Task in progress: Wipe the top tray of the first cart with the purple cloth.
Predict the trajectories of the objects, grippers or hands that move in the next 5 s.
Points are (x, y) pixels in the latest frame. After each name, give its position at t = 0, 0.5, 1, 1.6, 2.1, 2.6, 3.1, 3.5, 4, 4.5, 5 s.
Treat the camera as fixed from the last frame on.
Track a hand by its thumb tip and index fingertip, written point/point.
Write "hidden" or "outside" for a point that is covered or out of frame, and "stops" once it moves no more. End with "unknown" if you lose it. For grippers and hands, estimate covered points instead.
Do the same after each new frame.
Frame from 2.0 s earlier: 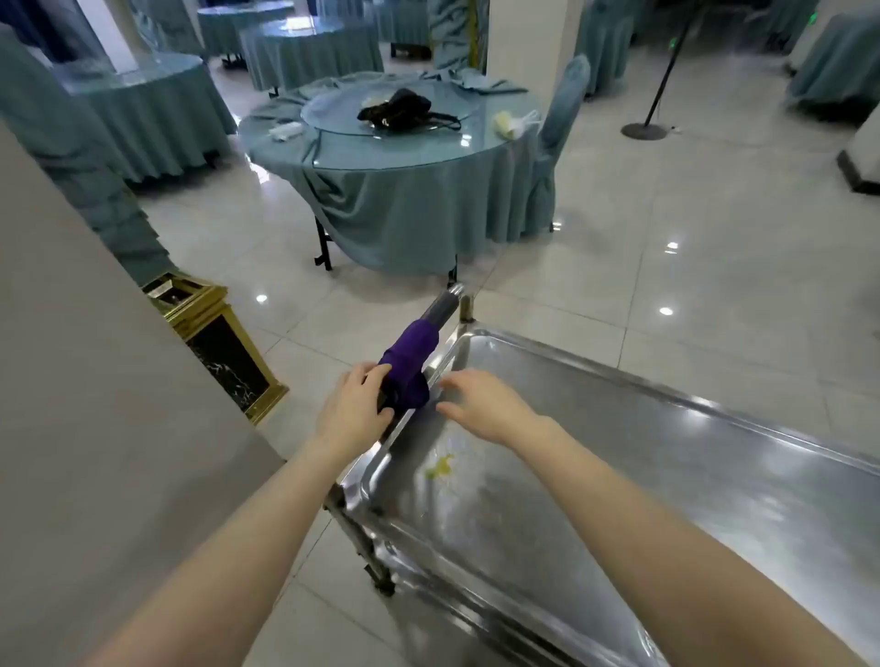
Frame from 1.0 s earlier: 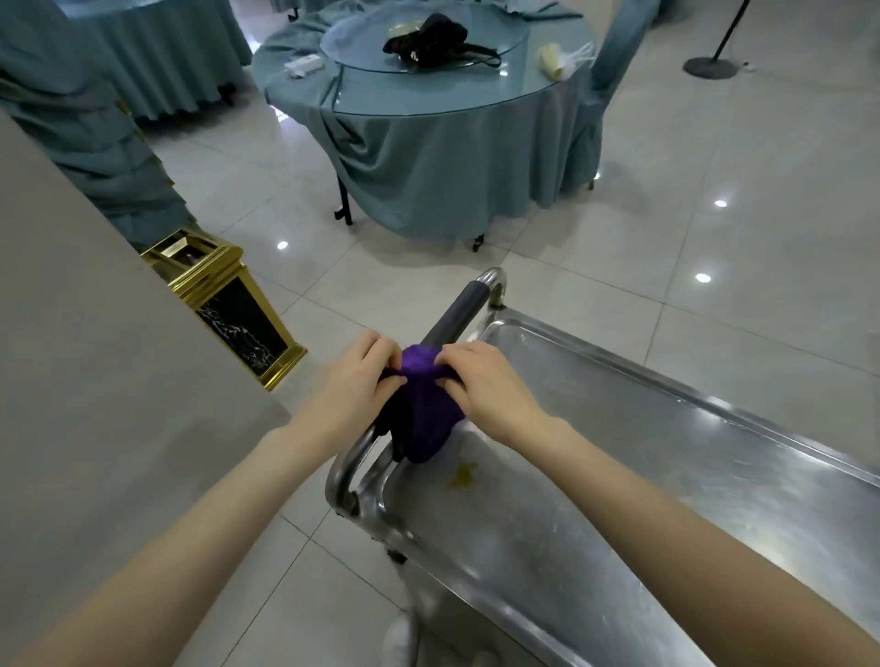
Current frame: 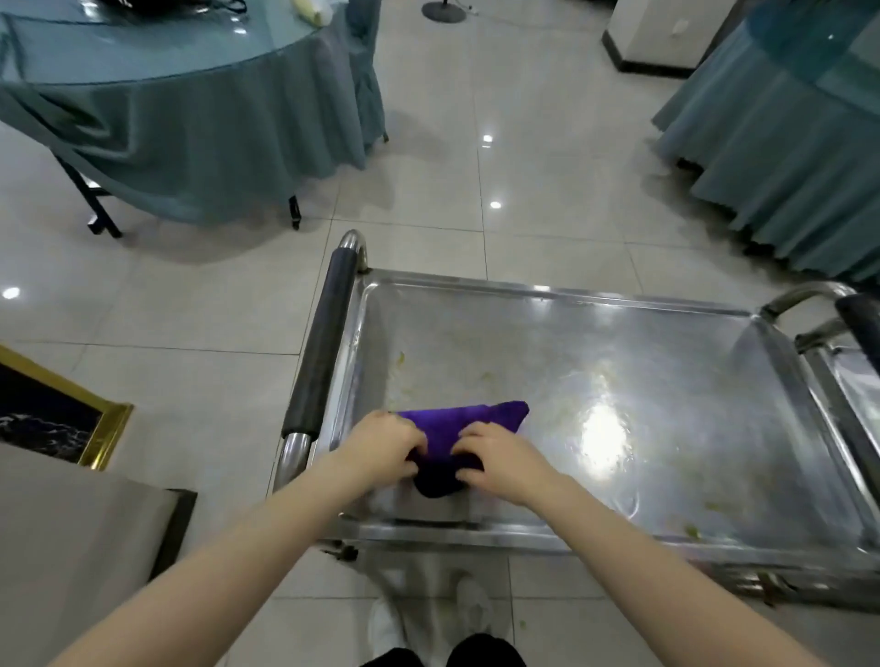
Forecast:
purple cloth: (451, 435) (421, 465) (398, 415) (408, 437) (452, 420) (488, 400) (518, 391) (537, 418) (590, 421) (635, 473) (691, 498)
left hand: (412, 455)/(422, 445) (332, 399)/(335, 354) (328, 395)/(334, 351) (331, 396)/(334, 344) (322, 403)/(338, 350) (330, 407)/(345, 357) (449, 482)/(434, 437) (476, 485)/(447, 439) (533, 481)/(509, 432) (554, 485)/(532, 439) (623, 490)/(606, 440)
right hand: (461, 470)/(452, 450) (394, 520)/(384, 480) (358, 433)/(363, 397) (382, 469)/(382, 426) (431, 444)/(430, 407) (471, 420)/(471, 388) (498, 402)/(501, 370) (522, 440)/(518, 405) (576, 443)/(569, 407) (628, 501)/(611, 457) (680, 527)/(665, 482)

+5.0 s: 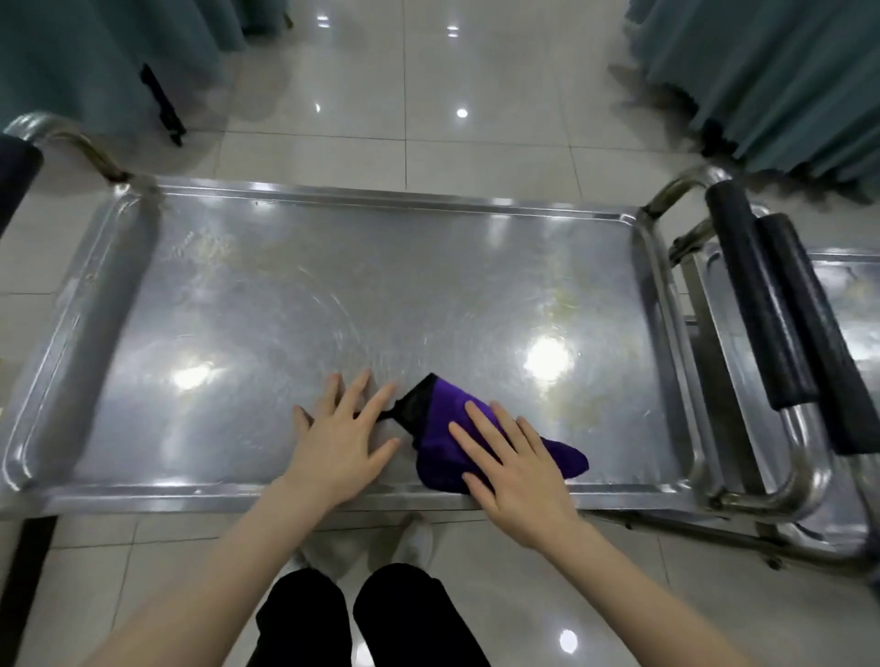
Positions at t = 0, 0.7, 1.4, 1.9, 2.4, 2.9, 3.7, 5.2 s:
purple cloth: (478, 440) (538, 367) (602, 326) (635, 349) (622, 385) (563, 297) (520, 253) (380, 297)
left hand: (399, 436)/(389, 377) (452, 454)/(466, 390) (494, 451)/(510, 393) (541, 428)/(542, 365) (483, 384)/(485, 326) (464, 397)/(466, 336) (380, 362)/(398, 326) (336, 364)/(330, 325)
right hand: (466, 473)/(458, 423) (528, 395)/(532, 353) (585, 339)/(595, 303) (615, 365)/(627, 326) (605, 417)/(609, 371) (546, 322)/(554, 283) (498, 269)/(509, 236) (362, 327)/(348, 293)

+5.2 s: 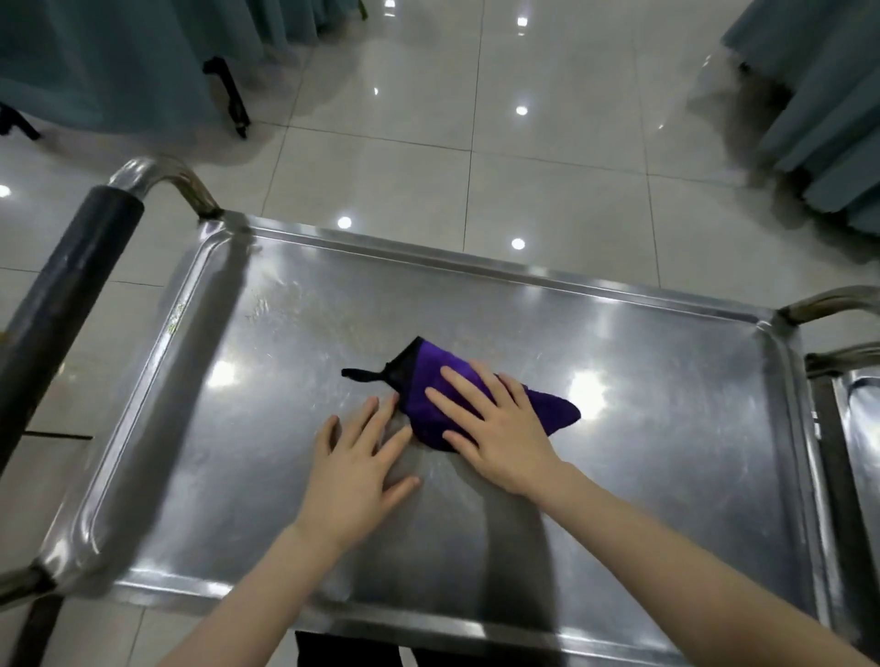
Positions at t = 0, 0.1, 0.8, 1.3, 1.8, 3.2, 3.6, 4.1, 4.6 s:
purple cloth: (470, 399) (457, 360) (390, 285) (340, 309) (296, 334) (222, 288) (240, 287) (331, 298) (457, 329)
left hand: (416, 476)/(411, 424) (391, 473)/(393, 423) (296, 449)/(295, 394) (273, 449)/(278, 392) (215, 467)/(213, 409) (200, 477)/(203, 413) (219, 452)/(206, 366) (245, 382)/(232, 324) (250, 386)/(239, 335)
right hand: (447, 432)/(435, 389) (438, 386)/(427, 348) (365, 309)/(366, 272) (317, 339)/(312, 300) (279, 368)/(266, 330) (188, 309)/(185, 270) (209, 301)/(222, 262) (297, 300)/(318, 265) (432, 311)/(465, 293)

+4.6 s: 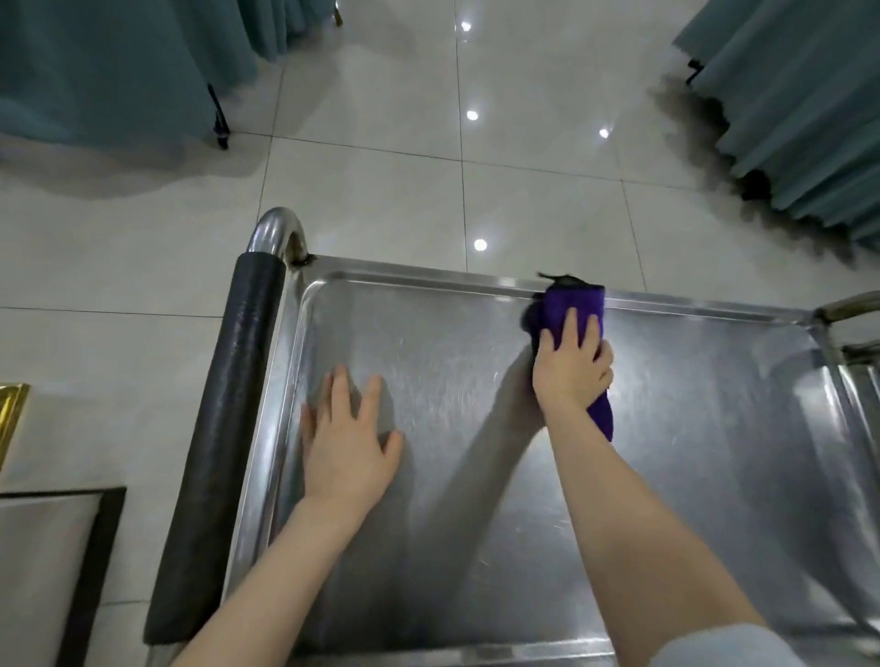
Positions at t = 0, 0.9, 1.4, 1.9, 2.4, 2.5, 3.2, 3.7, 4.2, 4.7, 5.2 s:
purple cloth: (571, 349) (538, 349) (749, 356) (706, 343) (698, 351) (717, 348) (763, 409) (683, 439) (746, 476) (838, 559) (873, 597)
left hand: (397, 426)/(374, 374) (491, 435)/(488, 381) (592, 416)/(573, 370) (650, 412)/(633, 373) (673, 419)/(668, 378) (670, 420)/(664, 379) (684, 462)/(672, 412) (659, 508)/(642, 453) (698, 560)/(683, 497) (680, 607)/(679, 541) (592, 627)/(595, 563)
right hand: (546, 334)/(572, 314) (515, 372)/(520, 334) (728, 351)/(749, 330) (690, 353)/(693, 323) (681, 373)/(678, 340) (701, 365)/(699, 332) (747, 425)/(752, 390) (663, 462)/(667, 419) (722, 489)/(734, 449) (804, 551)/(830, 518) (847, 586)/(874, 560)

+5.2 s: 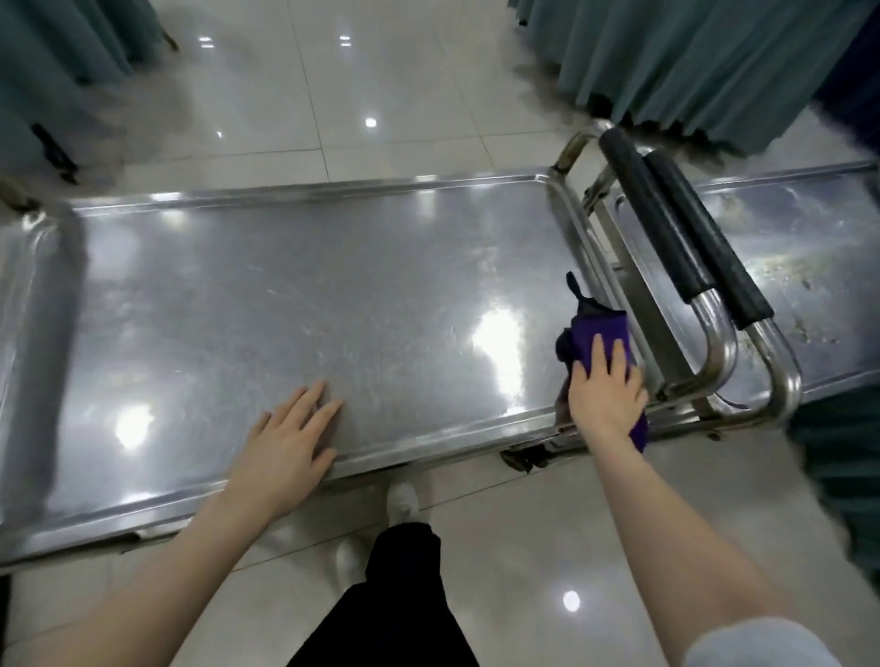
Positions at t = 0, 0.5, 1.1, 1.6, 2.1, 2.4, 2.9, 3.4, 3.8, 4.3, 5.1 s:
purple cloth: (601, 369) (413, 371) (293, 364) (187, 333) (222, 301) (66, 360) (93, 263) (292, 356) (62, 457) (259, 426) (370, 443)
left hand: (336, 444)/(338, 393) (243, 446)/(233, 395) (141, 434)/(136, 379) (89, 440)/(103, 379) outside outside outside outside outside (57, 458)/(75, 410) (145, 593)/(144, 520)
right hand: (578, 366)/(601, 341) (393, 391)/(398, 348) (271, 393)/(276, 349) (156, 358)/(177, 316) (185, 300)/(217, 267) (1, 399)/(6, 352) (53, 291)/(66, 252) (264, 363)/(291, 329) (28, 506)/(35, 446) (218, 456)/(243, 406) (341, 465)/(364, 423)

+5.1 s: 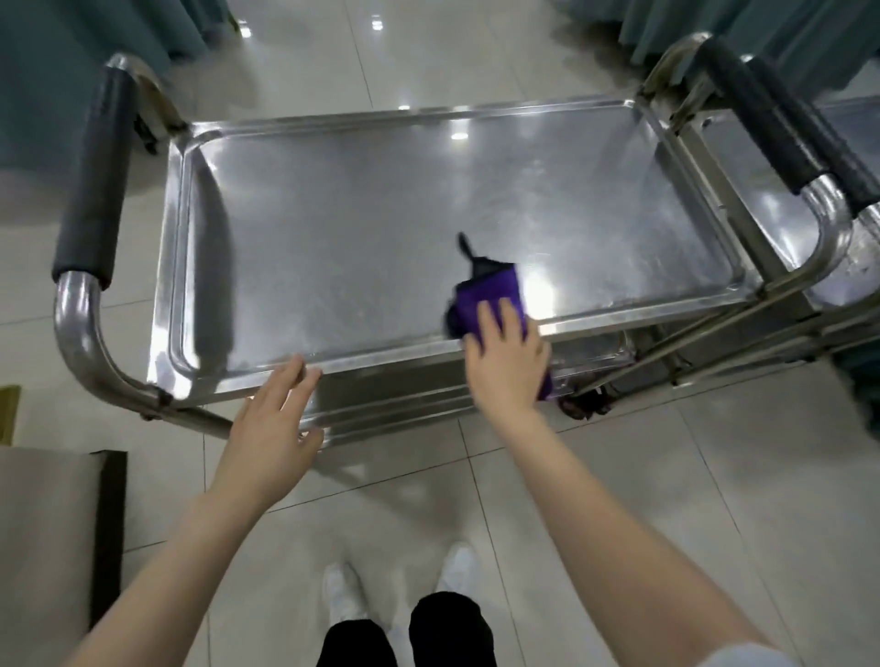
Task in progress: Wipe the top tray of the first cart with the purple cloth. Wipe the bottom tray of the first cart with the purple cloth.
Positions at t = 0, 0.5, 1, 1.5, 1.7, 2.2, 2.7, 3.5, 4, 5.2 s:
purple cloth: (495, 319) (380, 424) (324, 390) (315, 396) (317, 346) (343, 346) (367, 380) (411, 323) (445, 313) (503, 307)
left hand: (316, 431)/(311, 372) (274, 510)/(273, 460) (291, 445)/(278, 419) (294, 422)/(274, 404) (297, 422)/(283, 402) (305, 413)/(290, 385) (307, 413)/(302, 394) (365, 391)/(355, 360) (395, 384)/(394, 355) (455, 376)/(456, 351)
right hand: (471, 337)/(487, 304) (385, 457)/(377, 418) (327, 398)/(319, 374) (299, 413)/(285, 394) (294, 359)/(286, 338) (319, 357)/(312, 336) (348, 390)/(336, 372) (389, 328)/(389, 307) (424, 315)/(427, 294) (484, 305)/(489, 287)

